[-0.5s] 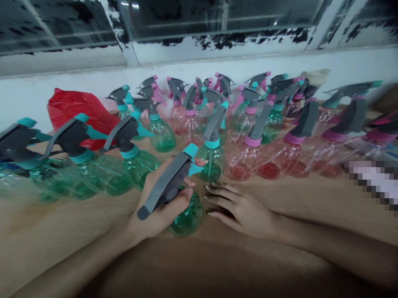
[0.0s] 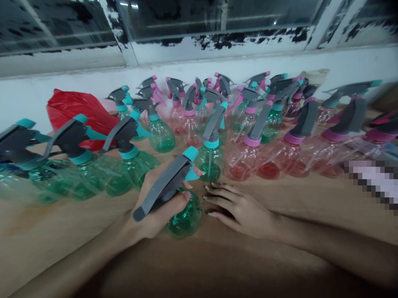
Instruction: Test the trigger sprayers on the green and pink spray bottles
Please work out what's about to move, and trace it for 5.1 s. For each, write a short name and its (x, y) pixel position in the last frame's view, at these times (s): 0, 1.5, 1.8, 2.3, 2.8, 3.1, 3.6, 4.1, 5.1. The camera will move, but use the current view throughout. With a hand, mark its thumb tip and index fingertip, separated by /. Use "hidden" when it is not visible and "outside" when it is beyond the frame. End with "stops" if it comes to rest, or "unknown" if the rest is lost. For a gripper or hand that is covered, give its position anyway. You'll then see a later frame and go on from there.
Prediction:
green spray bottle with grey and teal trigger: (180, 200) (182, 195) (180, 194) (179, 173) (177, 159) (173, 157) (172, 154) stops
green spray bottle with grey and teal trigger: (211, 149) (211, 149) (211, 149) (211, 149) (211, 149) (211, 149) (211, 149) (212, 149) (220, 200)
left hand: (188, 192)/(198, 188) (193, 182)/(192, 171) (195, 194)/(188, 162) (139, 234)/(133, 192) (134, 232)/(136, 204) (144, 226)/(149, 203) (201, 187)/(194, 153) (223, 162)/(206, 146) (224, 220)/(199, 205)
right hand: (214, 216)/(205, 201) (193, 237)/(197, 191) (167, 232)/(181, 190) (169, 195)/(180, 171) (169, 175)/(179, 147) (169, 175)/(177, 139) (232, 171)/(229, 157) (264, 187)/(255, 179) (218, 242)/(225, 188)

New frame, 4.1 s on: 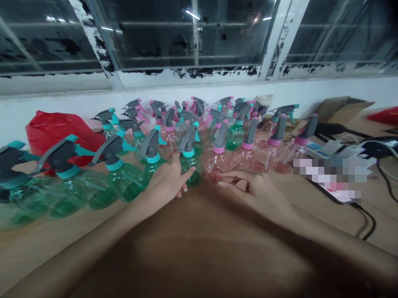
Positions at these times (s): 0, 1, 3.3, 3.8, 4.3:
green spray bottle with grey and teal trigger: (188, 159) (193, 198) (178, 197) stops
left hand: (197, 168)/(184, 157) (193, 210)/(177, 204) (186, 189)/(199, 180) (186, 190)/(194, 189) (186, 187)/(198, 175)
right hand: (225, 184)/(220, 179) (193, 233)/(197, 188) (196, 202)/(189, 197) stops

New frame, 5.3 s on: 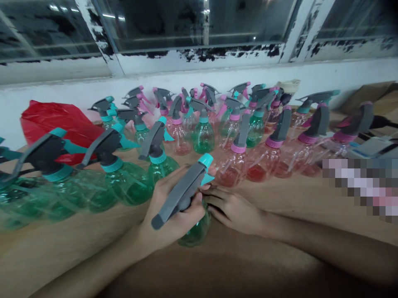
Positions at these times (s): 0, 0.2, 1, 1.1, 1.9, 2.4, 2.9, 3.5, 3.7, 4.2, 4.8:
left hand: (196, 196)/(211, 182) (196, 195)/(208, 189) (195, 194)/(198, 195) (195, 196)/(195, 198) (197, 199)/(194, 200) (196, 198)/(199, 194) (199, 198)/(211, 192) (197, 198)/(195, 201) (197, 197)/(196, 200) (199, 198)/(207, 192) (200, 198)/(213, 189)

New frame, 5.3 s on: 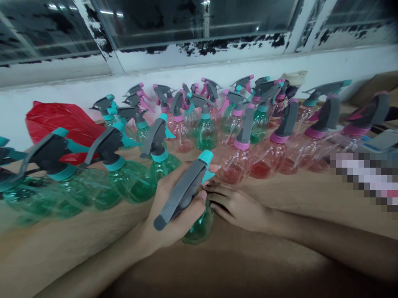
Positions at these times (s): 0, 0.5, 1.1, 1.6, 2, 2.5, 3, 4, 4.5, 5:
left hand: (201, 194)/(211, 178) (204, 190)/(210, 178) (201, 196)/(205, 186) (202, 196)/(212, 190) (201, 195)/(213, 179) (203, 193)/(216, 175) (203, 195)/(217, 180) (206, 188)/(216, 172) (206, 185)/(213, 171) unknown
right hand: (212, 206)/(201, 198) (212, 206)/(202, 198) (213, 207)/(202, 198) (212, 206)/(201, 198) (212, 206)/(201, 198) (212, 206)/(202, 198) (213, 206)/(202, 199) (213, 206)/(203, 197) (218, 220)/(211, 194) (190, 254)/(203, 206)

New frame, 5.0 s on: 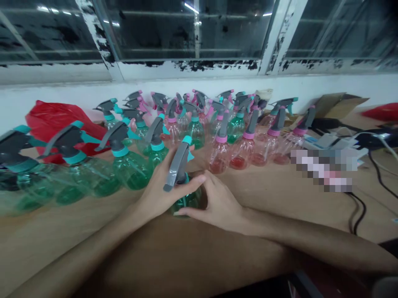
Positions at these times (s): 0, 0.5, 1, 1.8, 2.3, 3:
green spray bottle with grey and teal trigger: (184, 182) (192, 159) (191, 152) stops
pink spray bottle with grey and pink trigger: (220, 146) (220, 146) (220, 146) (221, 145) (224, 153) (207, 197)
right hand: (180, 212)/(190, 182) (186, 177)/(201, 157) (186, 167)/(199, 145) (218, 153)/(229, 135) (218, 164)/(226, 149) (193, 232)/(210, 187)

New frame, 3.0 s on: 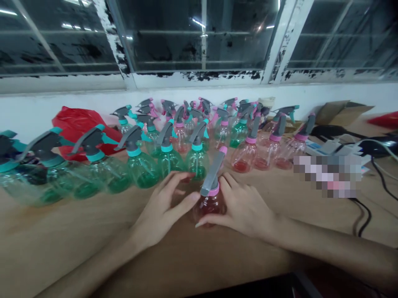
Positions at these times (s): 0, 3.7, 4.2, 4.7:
pink spray bottle with grey and pink trigger: (211, 194) (177, 185) stops
left hand: (196, 194)/(197, 178) (183, 182)/(189, 174) (182, 179)/(187, 171) (184, 184)/(189, 171)
right hand: (198, 225)/(214, 186) (205, 200)/(198, 195) stops

